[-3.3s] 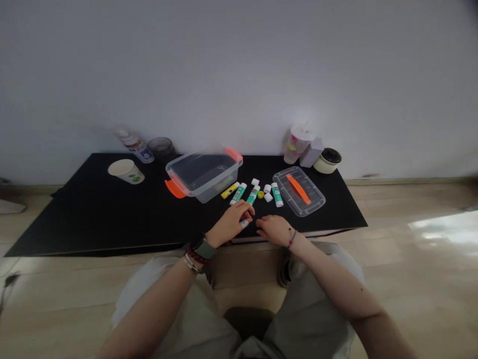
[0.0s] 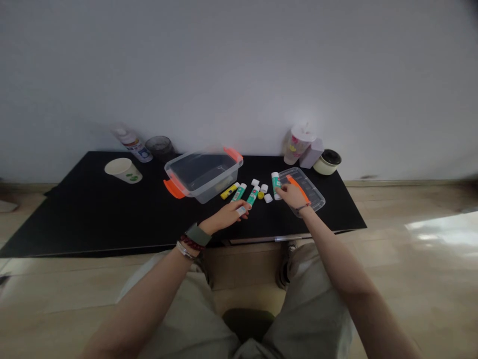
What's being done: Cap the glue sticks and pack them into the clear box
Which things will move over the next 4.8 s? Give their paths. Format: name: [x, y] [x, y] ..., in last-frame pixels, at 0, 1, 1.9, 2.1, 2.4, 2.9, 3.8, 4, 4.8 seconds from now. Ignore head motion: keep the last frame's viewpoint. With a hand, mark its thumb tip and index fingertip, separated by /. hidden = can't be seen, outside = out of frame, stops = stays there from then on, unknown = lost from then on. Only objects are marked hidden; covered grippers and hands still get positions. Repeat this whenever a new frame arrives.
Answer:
green and white glue stick: [276, 185] [243, 209] [249, 217] [251, 217] [254, 215] [253, 213] [253, 221] [253, 220] [254, 217]
white glue cap: [268, 197] [270, 192] [260, 205] [261, 209] hidden hidden [263, 213] hidden hidden
left hand: [252, 206]/[250, 210] [256, 203]/[250, 205] [261, 214]/[255, 219] [262, 219]/[259, 219] [261, 220]/[262, 215] [260, 219]/[256, 220] [262, 226]/[258, 228] unknown
right hand: [273, 189]/[278, 197] [267, 192]/[268, 190] [258, 206]/[258, 202] [258, 206]/[260, 209] [256, 200]/[257, 208] [254, 199]/[254, 208] [254, 209]/[258, 217] [254, 206]/[257, 215] [255, 205]/[257, 211]

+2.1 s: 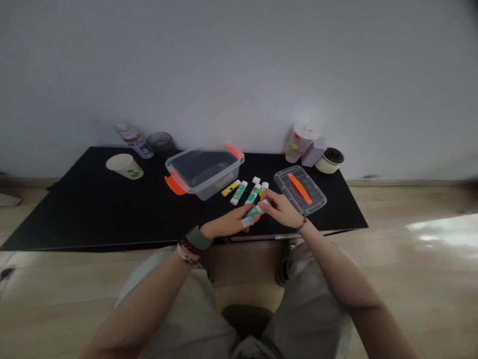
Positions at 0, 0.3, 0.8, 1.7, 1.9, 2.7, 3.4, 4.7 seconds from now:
green and white glue stick: [252, 214] [255, 212] [254, 210] [254, 219] [254, 218] [255, 214] [243, 194] hidden
white glue cap: [262, 206] hidden hidden [264, 211] hidden hidden [254, 187] hidden
right hand: [259, 204]/[261, 206] [257, 197]/[258, 205] [255, 196]/[255, 206] [255, 206]/[258, 215] [255, 203]/[257, 213] [256, 203]/[258, 209] [263, 199]/[260, 189] [258, 204]/[256, 198]

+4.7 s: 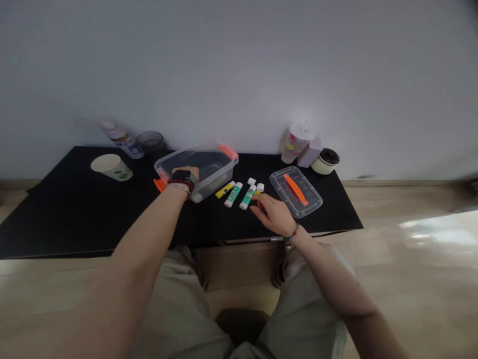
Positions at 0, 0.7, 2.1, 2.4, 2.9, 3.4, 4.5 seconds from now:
yellow glue stick: [225, 189] [227, 188] [244, 199] [246, 199] [249, 199] [253, 203] [255, 206]
left hand: [202, 183]/[198, 178] [228, 199]/[229, 195] [240, 206]/[239, 200] [242, 207]/[244, 198] [245, 206]/[247, 197] [252, 208]/[253, 199] [258, 209]/[256, 213]
right hand: [253, 207]/[250, 200] [260, 197]/[257, 192] [258, 201]/[255, 190] [256, 200]/[255, 193] [262, 190]/[261, 188] [257, 192]/[259, 199] [260, 190]/[261, 201]

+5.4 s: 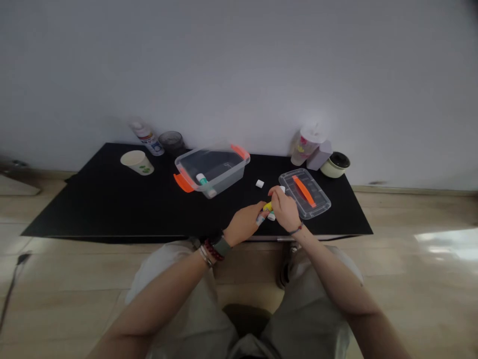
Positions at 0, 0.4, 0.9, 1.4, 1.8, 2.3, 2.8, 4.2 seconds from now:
green and white glue stick: [266, 202] [266, 202] [266, 202] [266, 202] [286, 210] [276, 200] [257, 208] [259, 217]
yellow glue stick: [267, 207] [236, 168] [218, 183] [226, 176] [235, 168] stops
white glue cap: [282, 188] [282, 188] [282, 188] [282, 188] [282, 188] [282, 188] [281, 189] [269, 208]
yellow glue cap: [270, 205] [237, 153] [235, 157] [232, 160] stops
left hand: [267, 212]/[267, 212] [239, 169]/[236, 159] [222, 182]/[218, 173] unknown
right hand: [274, 193]/[269, 196] [281, 188]/[276, 182] [272, 195]/[270, 187] [287, 188]/[287, 188] [285, 204]/[289, 199] [275, 197]/[279, 186] [280, 189]/[281, 186] [269, 198]/[273, 209]

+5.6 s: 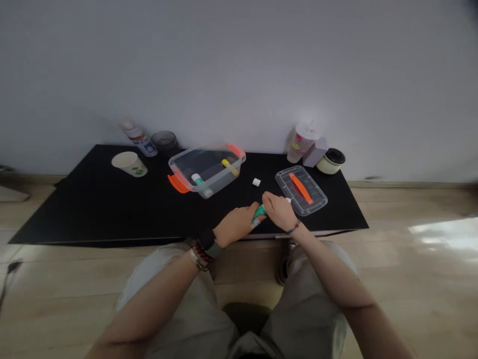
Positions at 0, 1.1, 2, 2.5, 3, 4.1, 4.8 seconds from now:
green and white glue stick: [259, 212] [211, 159] [207, 170] [204, 180] stops
green and white glue stick: hidden hidden hidden [283, 213] [260, 201] [246, 197] [253, 214]
white glue cap: hidden [209, 145] [203, 162] [199, 174] stops
white glue cap: [256, 182] [256, 182] [256, 182] [256, 182] [256, 182] [256, 177] [265, 208]
left hand: [268, 219]/[258, 215] [215, 157]/[205, 148] [214, 180]/[207, 173] [249, 183]/[251, 177] [260, 205]/[257, 199] [253, 191]/[252, 196] [262, 214]/[261, 223]
right hand: [263, 196]/[265, 207] [271, 189]/[265, 192] [266, 194]/[266, 195] [279, 201]/[287, 192] [258, 193]/[265, 178] [257, 173]/[262, 176] [265, 200]/[267, 207]

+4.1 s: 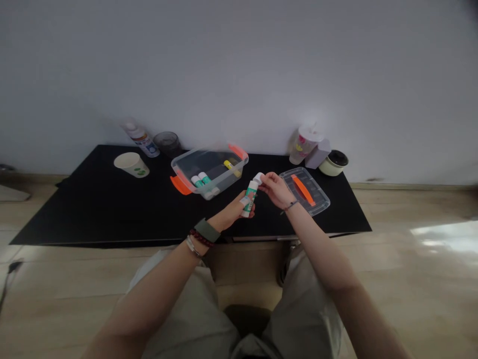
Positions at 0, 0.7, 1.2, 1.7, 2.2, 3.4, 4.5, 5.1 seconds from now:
green and white glue stick: [249, 198] [258, 217] [263, 213] [264, 214] [261, 214] hidden [213, 175] [213, 175]
white glue cap: [259, 178] [270, 211] [270, 207] [272, 210] [269, 208] hidden [209, 170] [209, 170]
clear box with orange latches: [210, 172] [210, 172] [210, 172] [210, 172] [210, 172] [210, 172] [210, 171] [246, 187]
left hand: [257, 193]/[256, 198] [266, 217]/[265, 225] [268, 219]/[264, 216] [273, 219]/[268, 221] [268, 218]/[263, 218] unknown
right hand: [261, 174]/[266, 178] [270, 203]/[271, 210] [269, 197]/[274, 207] [272, 199]/[274, 211] [268, 197]/[269, 208] [269, 201]/[265, 193] [271, 200]/[267, 197] [289, 181]/[288, 182]

